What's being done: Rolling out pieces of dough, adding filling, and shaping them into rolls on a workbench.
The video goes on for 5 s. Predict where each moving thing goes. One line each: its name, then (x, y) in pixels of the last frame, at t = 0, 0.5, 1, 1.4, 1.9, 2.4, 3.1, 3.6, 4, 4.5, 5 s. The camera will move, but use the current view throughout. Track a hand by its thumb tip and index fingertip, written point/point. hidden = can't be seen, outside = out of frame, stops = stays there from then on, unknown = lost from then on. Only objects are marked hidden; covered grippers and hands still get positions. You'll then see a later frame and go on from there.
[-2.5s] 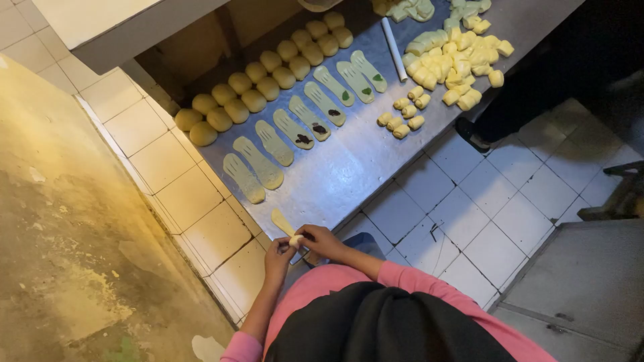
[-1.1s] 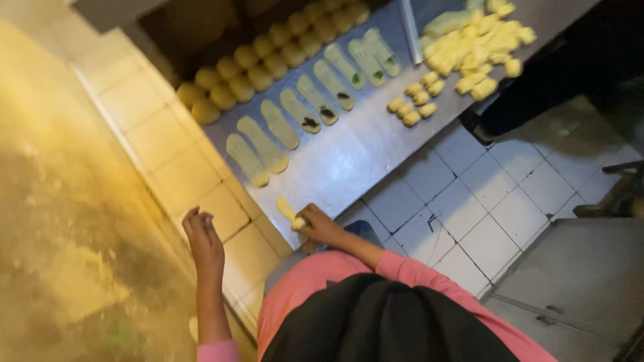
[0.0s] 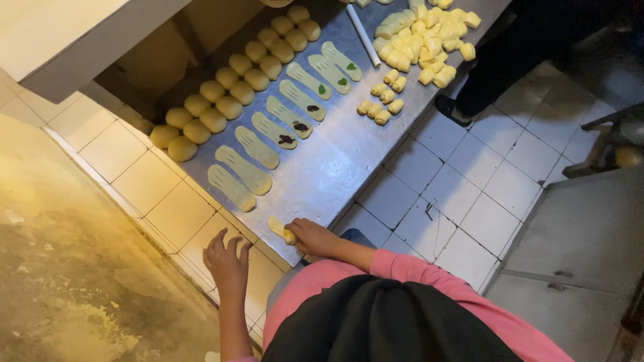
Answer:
pale dough strip shaped into a roll: (283, 231) (283, 231) (283, 232) (277, 233) (265, 240) (259, 222) (408, 110) (402, 90) (401, 89) stops
left hand: (247, 244)/(240, 239) (293, 259)/(286, 240) (293, 243)/(282, 235) (284, 239)/(276, 241) (255, 247)/(246, 245) (233, 276)/(231, 272) (307, 166)/(308, 162) (324, 167)/(324, 163) (332, 179)/(330, 176) (329, 176)/(329, 172) (253, 214)/(242, 211)
right hand: (296, 242)/(284, 231) (292, 245)/(288, 234) (295, 243)/(292, 232) (290, 242)/(284, 226) (281, 249)/(261, 231) (265, 225)/(255, 220) (409, 109)/(408, 103) (408, 92)/(402, 83) (407, 96)/(403, 86) (409, 86)/(403, 73) (290, 172)/(283, 168)

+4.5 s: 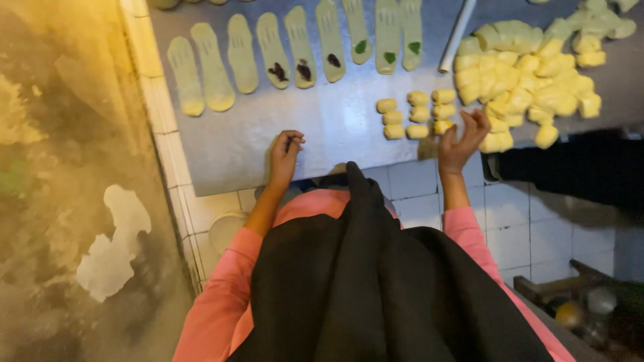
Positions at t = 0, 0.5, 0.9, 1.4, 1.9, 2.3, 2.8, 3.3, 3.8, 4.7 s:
pale dough strip shaped into a roll: (186, 77) (186, 77) (190, 58) (187, 63) (192, 59) (183, 54) (187, 56) (191, 68) (200, 72) (216, 55)
left hand: (296, 139)/(299, 135) (199, 113)/(189, 102) (202, 91)/(197, 87) (196, 92)/(193, 81) (198, 91)/(200, 83) (195, 87)/(193, 76) (197, 83)/(195, 58) (206, 102)/(201, 94) (217, 106)/(210, 97) (221, 89)/(220, 81)
right hand: (450, 127)/(457, 111) (253, 108)/(247, 99) (207, 92)/(208, 83) (211, 91)/(207, 78) (210, 66)/(210, 62) (196, 83)/(184, 64) (208, 76)/(198, 40) (210, 102)/(210, 80) (212, 101)/(216, 92) (218, 88)/(220, 79)

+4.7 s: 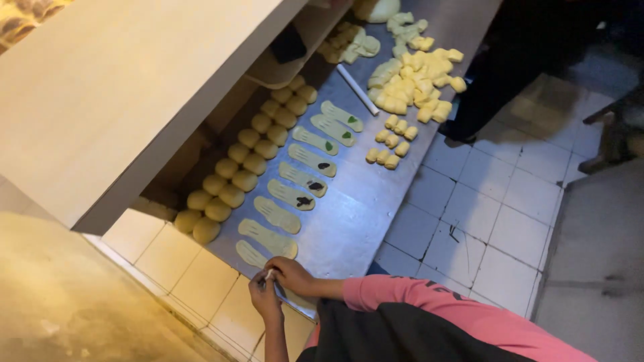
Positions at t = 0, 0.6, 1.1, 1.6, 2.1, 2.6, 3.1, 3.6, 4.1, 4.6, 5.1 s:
pale dough strip shaped into a roll: (254, 256) (253, 261) (252, 264) (252, 267) (252, 268) (256, 271) (253, 273) (251, 275) (249, 263) (253, 259) (244, 262)
left hand: (272, 274)/(265, 272) (268, 279)/(262, 272) (268, 283)/(262, 279) (264, 288)/(252, 285) (262, 285)/(259, 285) (268, 287)/(265, 286) (270, 291)/(268, 289) (274, 294)/(266, 290) (270, 283)/(265, 278) (268, 278)/(262, 272) (263, 276)/(256, 269)
right hand: (272, 272)/(268, 267) (272, 279)/(272, 275) (276, 286)/(269, 279) (278, 288)/(267, 277) (276, 288)/(266, 277) (280, 293)/(272, 280) (277, 291)/(271, 282) (271, 292)/(266, 284) (270, 284)/(264, 273) (301, 278)/(289, 265) (384, 211)/(390, 210)

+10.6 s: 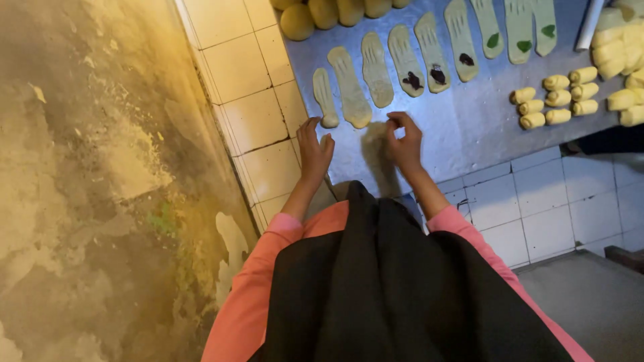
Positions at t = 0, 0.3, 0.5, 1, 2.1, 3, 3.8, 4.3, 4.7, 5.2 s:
pale dough strip shaped into a roll: (325, 100) (320, 104) (320, 105) (321, 109) (315, 103) (312, 101) (309, 91) (300, 80) (304, 69) (446, 116)
left hand: (328, 136)/(318, 118) (325, 139)/(319, 120) (324, 140)/(321, 118) (329, 137)/(324, 130) (319, 127)/(312, 103) (311, 116)/(312, 109) (302, 107)/(302, 91) (272, 132)/(271, 121) (264, 144)/(264, 136) (290, 129)/(292, 122)
right hand: (391, 124)/(391, 115) (336, 135)/(334, 115) (334, 135)/(331, 117) (334, 138)/(333, 126) (329, 133)/(323, 114) (324, 141)/(317, 119) (311, 125)/(308, 96) (300, 84)/(299, 59) (304, 68)/(303, 64) (448, 117)/(448, 110)

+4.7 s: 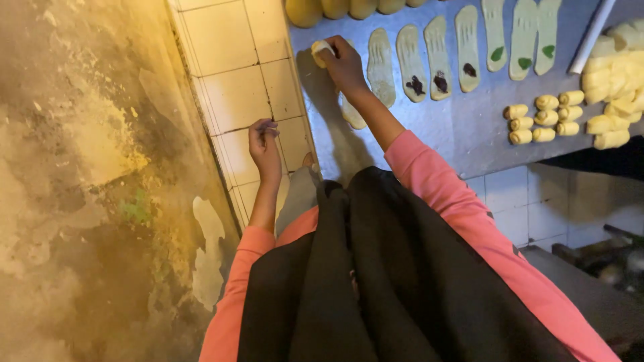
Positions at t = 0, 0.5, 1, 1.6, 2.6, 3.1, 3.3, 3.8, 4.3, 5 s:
pale dough strip shaped into a roll: (322, 52) (461, 121) (515, 94) (494, 111) (501, 106) (503, 114) stops
left hand: (267, 129)/(269, 121) (298, 116)/(302, 109) (322, 127)/(326, 119) (316, 136)/(317, 120) (329, 144)/(329, 128) (329, 146)/(328, 130) (329, 146)/(328, 130) (332, 147)/(330, 132) (334, 149)/(335, 134) (339, 150)/(341, 134)
right hand: (321, 51)/(320, 47) (462, 122)/(461, 115) (505, 95)/(522, 87) (482, 109)/(493, 104) (479, 118)/(490, 101) (475, 115)/(489, 98) (461, 122)/(477, 101) (421, 146)/(425, 130) stops

